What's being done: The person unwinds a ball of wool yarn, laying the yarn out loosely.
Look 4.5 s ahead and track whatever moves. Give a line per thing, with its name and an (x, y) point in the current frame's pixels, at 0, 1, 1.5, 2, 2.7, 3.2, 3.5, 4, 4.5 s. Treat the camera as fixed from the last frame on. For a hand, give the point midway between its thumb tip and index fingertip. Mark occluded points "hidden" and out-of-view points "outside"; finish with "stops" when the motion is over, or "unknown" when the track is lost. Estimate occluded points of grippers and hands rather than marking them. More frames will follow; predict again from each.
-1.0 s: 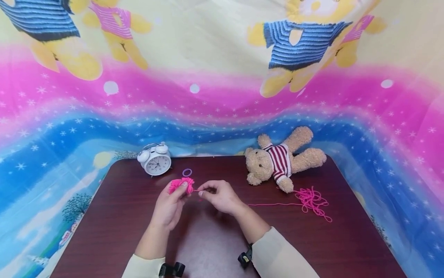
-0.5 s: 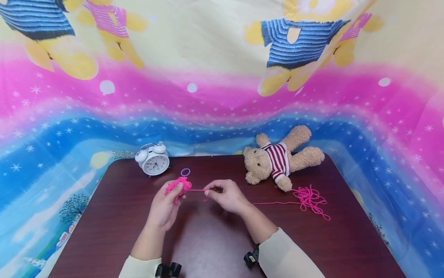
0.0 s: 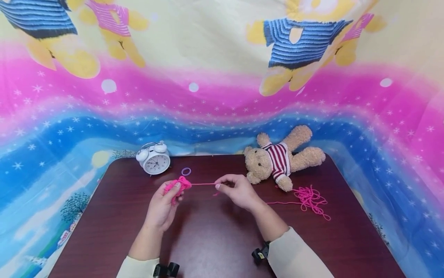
pink wool yarn: (178, 185) (172, 191) (168, 189) (167, 190) (163, 188) (158, 189) (156, 188) (147, 188) (145, 187)
left hand: (176, 183) (169, 183) (166, 183) (165, 182) (160, 182) (156, 183) (153, 182) (148, 182) (146, 180)
right hand: (212, 185) (237, 177) (250, 176) (267, 175) (286, 178) (303, 179) (313, 181) (321, 184) (316, 186)

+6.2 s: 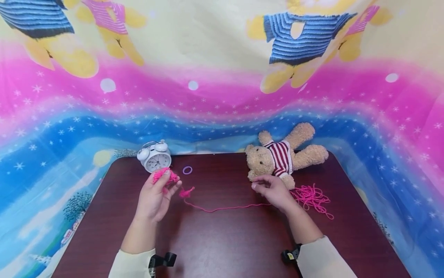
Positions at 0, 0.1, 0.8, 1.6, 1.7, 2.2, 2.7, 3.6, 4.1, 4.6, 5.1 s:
pink wool yarn: (164, 176) (166, 176) (176, 173) (179, 174) (179, 175) (181, 182) (192, 189) (192, 189) (187, 187) (182, 185) (175, 185)
left hand: (167, 170) (168, 170) (178, 167) (181, 169) (181, 170) (183, 178) (197, 189) (193, 187) (187, 184) (183, 183) (176, 183)
right hand: (249, 183) (245, 184) (208, 195) (194, 202) (194, 201) (198, 197) (201, 197) (204, 201) (215, 200) (228, 198) (240, 198)

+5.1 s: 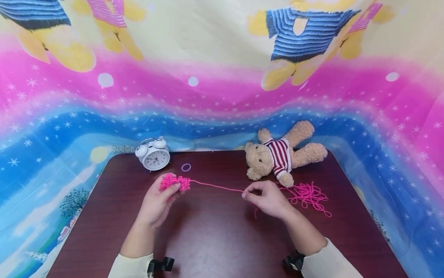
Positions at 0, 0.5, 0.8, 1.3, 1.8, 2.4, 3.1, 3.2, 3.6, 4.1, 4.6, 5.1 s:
pink wool yarn: (174, 182) (169, 182) (165, 183) (162, 183) (155, 184) (145, 184) (133, 186) (131, 186) (124, 188) (121, 189) (125, 188) (132, 186)
left hand: (175, 180) (169, 179) (165, 180) (162, 181) (155, 181) (147, 182) (135, 184) (133, 184) (127, 186) (123, 187) (128, 186) (135, 184)
right hand: (240, 196) (253, 194) (261, 193) (276, 191) (292, 191) (308, 187) (322, 182) (323, 182) (327, 183) (329, 185) (317, 187) (305, 183)

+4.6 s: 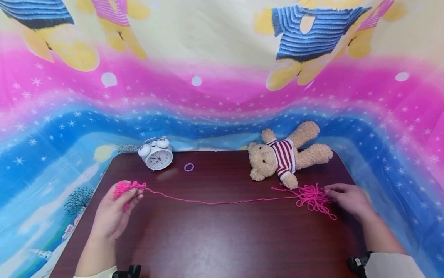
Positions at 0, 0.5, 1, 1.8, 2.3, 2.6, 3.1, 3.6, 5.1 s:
pink wool yarn: (128, 188) (135, 186) (142, 183) (155, 179) (165, 178) (170, 176) (181, 176) (186, 177) (181, 177)
left hand: (131, 186) (138, 184) (145, 181) (158, 179) (167, 176) (173, 176) (184, 176) (189, 176) (185, 177)
right hand: (321, 189) (309, 185) (288, 182) (264, 182) (245, 183) (233, 185) (214, 188) (203, 189) (214, 187)

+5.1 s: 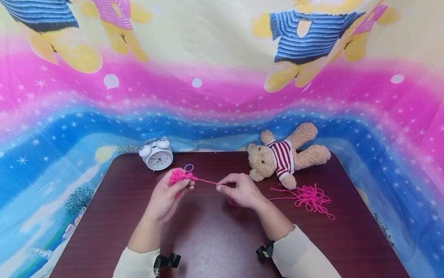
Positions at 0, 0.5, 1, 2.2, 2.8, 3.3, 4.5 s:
pink wool yarn: (181, 177) (178, 178) (173, 178) (156, 180) (148, 182) (144, 182) (135, 184)
left hand: (185, 176) (180, 176) (176, 176) (161, 178) (153, 179) (149, 180) (141, 182)
right hand: (214, 187) (223, 187) (234, 187) (262, 188) (277, 188) (290, 188) (320, 188)

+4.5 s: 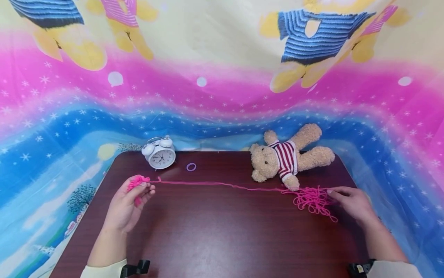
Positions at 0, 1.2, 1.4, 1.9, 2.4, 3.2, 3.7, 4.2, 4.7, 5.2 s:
pink wool yarn: (137, 183) (127, 184) (128, 184) (134, 183) (137, 182) (147, 181) (154, 180) (160, 182) (165, 183) (174, 185)
left hand: (144, 180) (131, 181) (133, 181) (138, 180) (141, 180) (152, 178) (158, 178) (165, 179) (170, 180) (179, 183)
right hand: (324, 190) (334, 193) (330, 192) (313, 190) (303, 190) (278, 187) (258, 186) (236, 187) (216, 190) (199, 192)

